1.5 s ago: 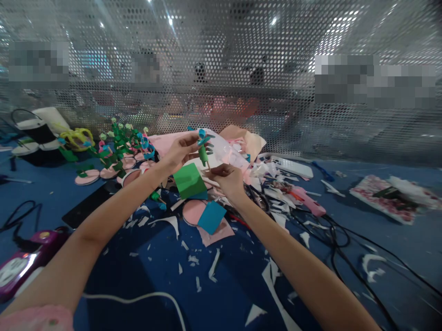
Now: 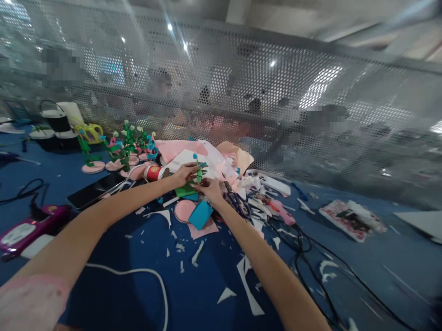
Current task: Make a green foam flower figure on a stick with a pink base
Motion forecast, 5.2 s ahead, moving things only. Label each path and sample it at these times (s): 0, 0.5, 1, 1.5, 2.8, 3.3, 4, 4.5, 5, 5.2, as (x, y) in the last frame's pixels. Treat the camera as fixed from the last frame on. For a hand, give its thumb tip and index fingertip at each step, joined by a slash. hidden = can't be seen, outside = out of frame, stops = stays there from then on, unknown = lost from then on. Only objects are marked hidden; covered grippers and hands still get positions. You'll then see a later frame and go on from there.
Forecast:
green foam flower on a stick with blue bud: (199, 174) (201, 175) (201, 174) (201, 176) (199, 174) (199, 173) (199, 172) (199, 172) (202, 163) (204, 164)

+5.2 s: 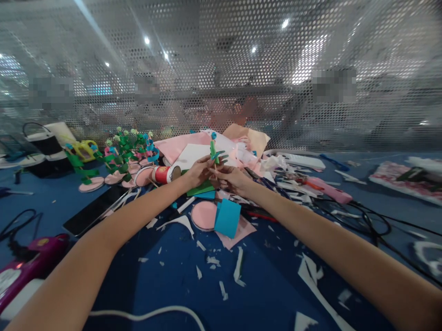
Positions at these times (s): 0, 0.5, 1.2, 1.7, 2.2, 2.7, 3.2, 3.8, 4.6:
green foam flower on a stick with blue bud: (214, 153) (213, 154) (210, 156) (213, 152) (214, 152) (209, 150) (214, 151) (206, 132) (214, 152)
blue foam square: (227, 219) (227, 219) (227, 219) (227, 219) (227, 219) (227, 219) (224, 219) (236, 188) (247, 187)
left hand: (215, 160)/(220, 152) (218, 164)/(220, 150) (223, 167)/(224, 152) (221, 166)/(218, 167) (220, 166)/(217, 167) (216, 161)/(217, 161) (220, 164)/(220, 164) (213, 150)/(215, 151) (219, 166)/(219, 166)
right hand: (212, 173)/(215, 173) (211, 176)/(217, 174) (210, 178)/(215, 175) (214, 173)/(218, 169) (213, 173)/(216, 169) (215, 175)/(228, 169) (231, 237)/(234, 224) (247, 187)/(235, 186) (306, 187)/(323, 187)

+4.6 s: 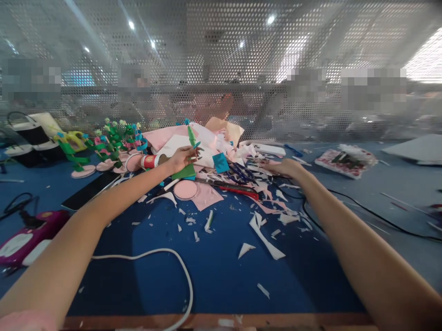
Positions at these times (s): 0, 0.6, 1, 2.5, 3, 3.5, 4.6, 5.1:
green foam flower on a stick with blue bud: (192, 138) (177, 145) (178, 147) (178, 147) (179, 147) stops
pink hot glue gun: (276, 167) (227, 150) (228, 153) (228, 153) (229, 167) (217, 169) stops
left hand: (196, 149)/(196, 150) (185, 146)/(186, 144) (185, 146)/(186, 144) (185, 147)/(186, 146) (184, 148)/(185, 148) (187, 150)/(186, 150) stops
right hand: (260, 165)/(272, 164) (213, 157)/(227, 157) (215, 158)/(227, 160) (216, 158)/(226, 161) (212, 174)/(223, 169) (208, 176)/(208, 167) (210, 173)/(204, 167) (211, 173)/(205, 168)

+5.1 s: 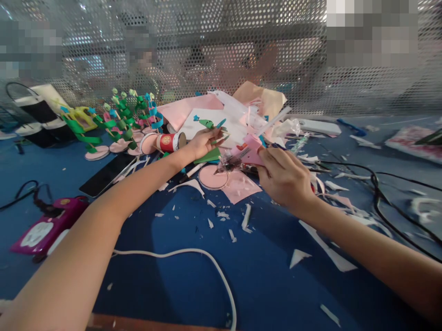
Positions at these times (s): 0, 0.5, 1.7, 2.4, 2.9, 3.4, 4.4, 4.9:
green foam flower on a stick with blue bud: (209, 124) (209, 124) (208, 124) (208, 124) (208, 123) (208, 124) (200, 131) (210, 150)
pink hot glue gun: (251, 152) (251, 150) (245, 152) (250, 150) (252, 150) (253, 148) (275, 152) (275, 153)
left hand: (218, 129)/(219, 129) (218, 129)/(220, 128) (218, 128)/(219, 129) (217, 129)/(220, 127) (218, 128)/(219, 129) (218, 128)/(220, 128) (213, 142)/(209, 142) (220, 161)/(220, 157)
right hand: (262, 160)/(252, 152) (261, 160)/(254, 152) (257, 161)/(245, 151) (255, 161)/(250, 151) (250, 164)/(253, 151) (251, 164)/(253, 150) (266, 166)/(278, 150) (266, 166)/(276, 150)

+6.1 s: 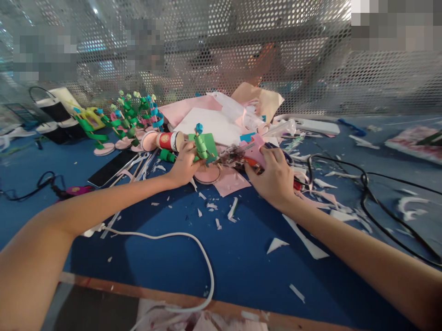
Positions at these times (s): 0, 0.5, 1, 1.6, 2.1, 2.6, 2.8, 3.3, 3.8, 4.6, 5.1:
pink hot glue gun: (253, 151) (250, 152) (249, 153) (243, 155) (241, 155) (243, 153) (246, 155) (238, 157) (230, 164) (218, 175) (230, 164)
left hand: (208, 158)/(210, 156) (208, 158)/(207, 155) (207, 159)/(203, 159) (207, 158)/(203, 159) (208, 158)/(203, 160) (207, 159)/(201, 160) (207, 158)/(199, 161) stops
right hand: (246, 163)/(254, 150) (244, 164)/(252, 152) (242, 165)/(251, 152) (242, 166)/(244, 155) (244, 163)/(240, 154) (241, 164)/(244, 153) (238, 165)/(248, 156) (235, 168)/(244, 166) (239, 171)/(239, 175) (229, 178)/(227, 184) (242, 168)/(239, 173)

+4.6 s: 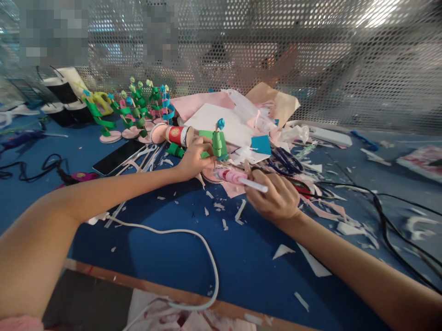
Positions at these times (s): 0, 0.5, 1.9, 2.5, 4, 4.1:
pink hot glue gun: (234, 176) (249, 165) (256, 161) (253, 161) (251, 164) (250, 164)
right hand: (246, 180)/(243, 185) (261, 171)/(258, 176) (262, 171)/(263, 172) (264, 172)/(260, 173) (260, 171)/(259, 175) (259, 171)/(258, 175)

